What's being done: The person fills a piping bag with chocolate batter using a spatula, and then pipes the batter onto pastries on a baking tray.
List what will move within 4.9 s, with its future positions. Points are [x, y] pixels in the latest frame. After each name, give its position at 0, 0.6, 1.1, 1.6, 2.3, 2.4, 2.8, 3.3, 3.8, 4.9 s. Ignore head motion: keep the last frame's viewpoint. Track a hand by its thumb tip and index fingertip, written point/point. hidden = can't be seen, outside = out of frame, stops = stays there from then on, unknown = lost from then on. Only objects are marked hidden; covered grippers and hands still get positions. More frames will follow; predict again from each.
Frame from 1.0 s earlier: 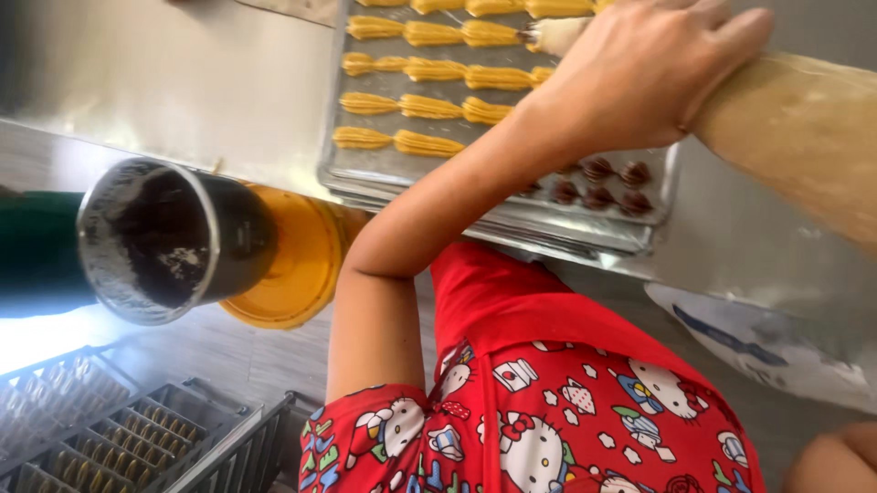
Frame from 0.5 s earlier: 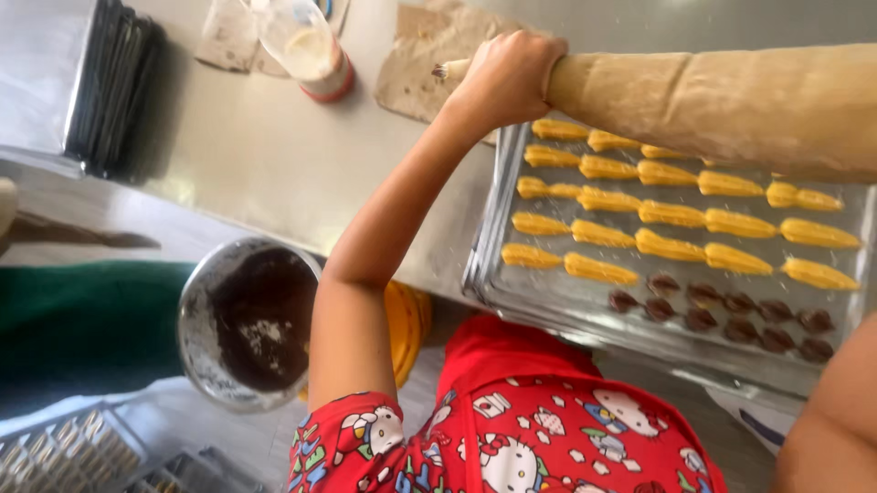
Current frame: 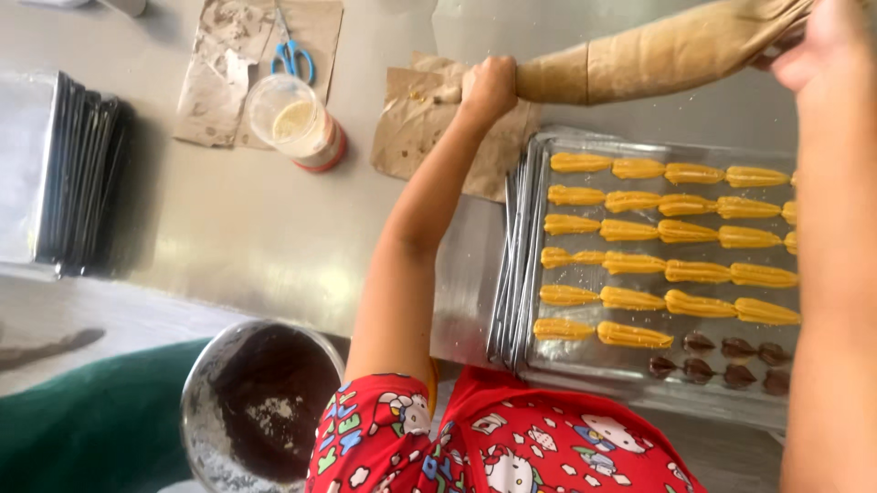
tan cloth piping bag: [637, 62] [635, 81] [578, 100] stops
left hand: [506, 85]/[509, 76] [512, 109]/[512, 94] [510, 101]/[524, 73] [467, 265]/[471, 243] [434, 306]/[438, 284] [435, 306]/[438, 284] [438, 269]/[443, 250] [484, 254]/[491, 237] [536, 245]/[542, 226] [528, 243]/[535, 224]
right hand: outside [771, 41]/[765, 44] [750, 54]/[754, 46] [441, 101]/[444, 98] [347, 142]/[339, 140] [337, 139]/[330, 135] [435, 131]/[431, 130] [761, 249]/[759, 241] [801, 261]/[800, 252] [584, 277]/[579, 268]

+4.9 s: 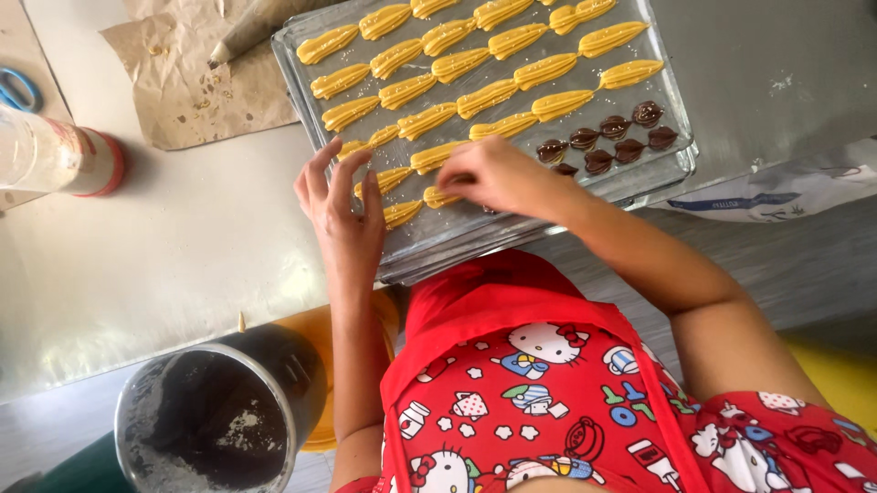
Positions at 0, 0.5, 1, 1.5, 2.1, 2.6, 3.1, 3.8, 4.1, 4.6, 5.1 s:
metal baking tray with piped pastries: [480, 103] [480, 103] [480, 103] [480, 103] [480, 103] [480, 103] [480, 103] [480, 103] [480, 103] [627, 98] [641, 73]
left hand: [370, 177]/[365, 154] [375, 171]/[370, 149] [428, 156]/[430, 134] [432, 158]/[432, 135] [429, 161]/[428, 139] [414, 177]/[413, 153] [389, 221]/[387, 201] [341, 232]/[328, 210] [319, 239]/[313, 218] [351, 219]/[343, 199] [498, 235]/[505, 215]
right hand: [448, 191]/[442, 182] [655, 120]/[653, 113] [519, 177]/[517, 165] [541, 98]/[541, 87] [568, 87]/[565, 79] [516, 37]/[512, 21] outside outside [493, 55]/[506, 51] [723, 59]/[711, 78] [770, 119]/[767, 122]

